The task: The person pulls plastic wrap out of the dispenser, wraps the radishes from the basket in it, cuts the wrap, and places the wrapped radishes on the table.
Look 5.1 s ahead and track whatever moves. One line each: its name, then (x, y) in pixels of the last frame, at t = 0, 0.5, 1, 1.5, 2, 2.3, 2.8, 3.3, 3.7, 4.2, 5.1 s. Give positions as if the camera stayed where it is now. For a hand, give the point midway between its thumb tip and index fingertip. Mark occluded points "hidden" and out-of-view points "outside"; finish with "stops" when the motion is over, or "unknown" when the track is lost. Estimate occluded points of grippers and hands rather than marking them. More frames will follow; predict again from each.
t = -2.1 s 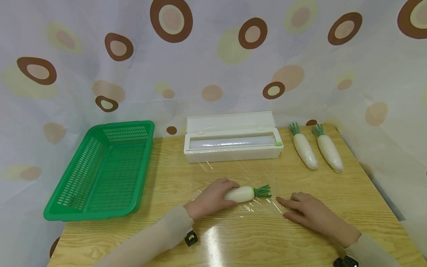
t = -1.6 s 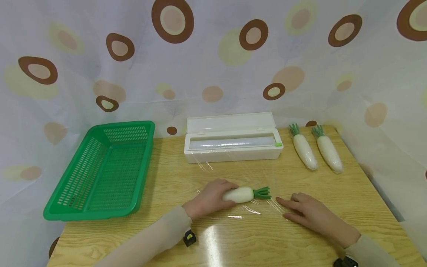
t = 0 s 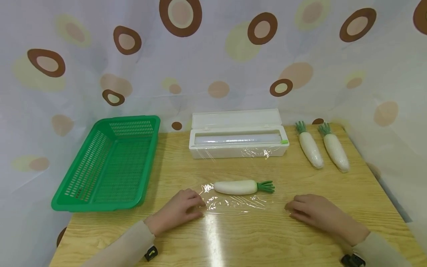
white radish with green leaves: (242, 187) (242, 187) (242, 187) (242, 187) (242, 187) (242, 187) (242, 187) (242, 187) (242, 186) (241, 184) (241, 177)
sheet of clear plastic wrap: (241, 177) (240, 177) (241, 176) (241, 175) (241, 174) (241, 175) (241, 174) (241, 174) (240, 174) (240, 172) (240, 169)
left hand: (210, 206) (204, 209) (206, 204) (205, 186) (206, 182) (206, 183) (207, 180) (207, 177) (229, 191) (235, 184) (232, 173)
right hand: (289, 209) (289, 206) (291, 193) (290, 186) (288, 183) (287, 183) (287, 180) (286, 177) (264, 186) (252, 185) (252, 175)

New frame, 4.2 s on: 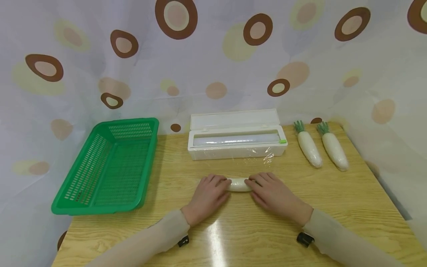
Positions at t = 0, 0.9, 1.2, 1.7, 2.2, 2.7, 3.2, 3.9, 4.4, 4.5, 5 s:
white radish with green leaves: (240, 185) (240, 177) (239, 175) (239, 170) stops
sheet of clear plastic wrap: (239, 173) (239, 169) (239, 167) (238, 164) (238, 163) (238, 163) (242, 163) (215, 169) stops
left hand: (234, 185) (231, 173) (230, 172) (228, 169) (226, 169) (227, 167) (248, 161) (283, 142) stops
right hand: (251, 185) (251, 175) (251, 171) (252, 167) (255, 167) (256, 166) (282, 143) stops

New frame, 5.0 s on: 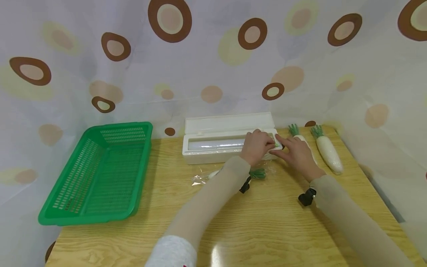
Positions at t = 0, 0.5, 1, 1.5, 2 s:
small green slide cutter: (274, 145) (261, 146) (221, 148) (192, 149) hidden
left hand: (278, 146) (266, 146) (227, 148) (199, 150) unknown

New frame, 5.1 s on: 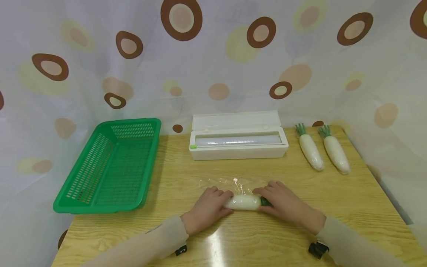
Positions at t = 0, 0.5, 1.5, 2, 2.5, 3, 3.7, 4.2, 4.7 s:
white radish with green leaves: (246, 202) (246, 200) (245, 192) (243, 187) (242, 182) (241, 182) (243, 190) (243, 185) (242, 182)
sheet of clear plastic wrap: (242, 194) (243, 193) (243, 189) (241, 186) (240, 182) (239, 182) (241, 190) (241, 185) (240, 182)
left hand: (237, 200) (237, 199) (234, 189) (231, 185) (230, 181) (228, 180) (229, 189) (229, 184) (229, 181)
right hand: (258, 198) (257, 199) (259, 189) (258, 186) (258, 179) (259, 180) (261, 186) (260, 182) (258, 180)

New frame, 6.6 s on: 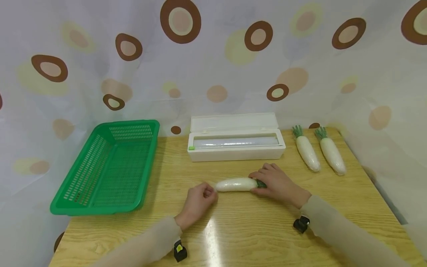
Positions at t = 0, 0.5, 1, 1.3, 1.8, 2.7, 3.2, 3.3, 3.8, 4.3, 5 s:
left hand: (221, 191) (223, 189) (228, 192) (228, 190) (229, 186) (230, 181) (231, 181) (231, 182) (230, 181) (230, 183) (226, 182)
right hand: (254, 182) (254, 181) (255, 182) (254, 181) (254, 182) (253, 182) (255, 181) (256, 181) (260, 182) (265, 179) (273, 181)

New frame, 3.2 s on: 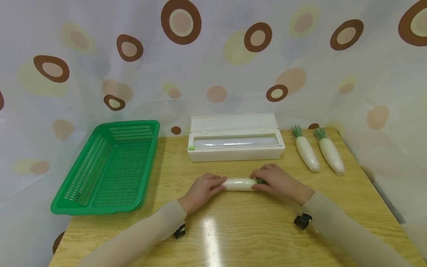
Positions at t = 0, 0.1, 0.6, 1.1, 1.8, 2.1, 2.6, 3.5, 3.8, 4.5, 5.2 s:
white radish with green leaves: (241, 184) (241, 184) (241, 184) (241, 184) (238, 184) (238, 183) (238, 184) (239, 184) (240, 186) (238, 188) (246, 193)
sheet of clear plastic wrap: (241, 184) (241, 184) (241, 184) (241, 184) (238, 184) (238, 183) (238, 184) (239, 184) (240, 186) (238, 188) (246, 193)
left hand: (231, 181) (231, 182) (230, 181) (230, 183) (226, 182) (226, 182) (226, 182) (226, 184) (226, 187) (229, 194) (223, 181)
right hand: (255, 181) (256, 181) (260, 182) (265, 179) (273, 181) (274, 177) (272, 178) (272, 178) (272, 180) (247, 183) (245, 195)

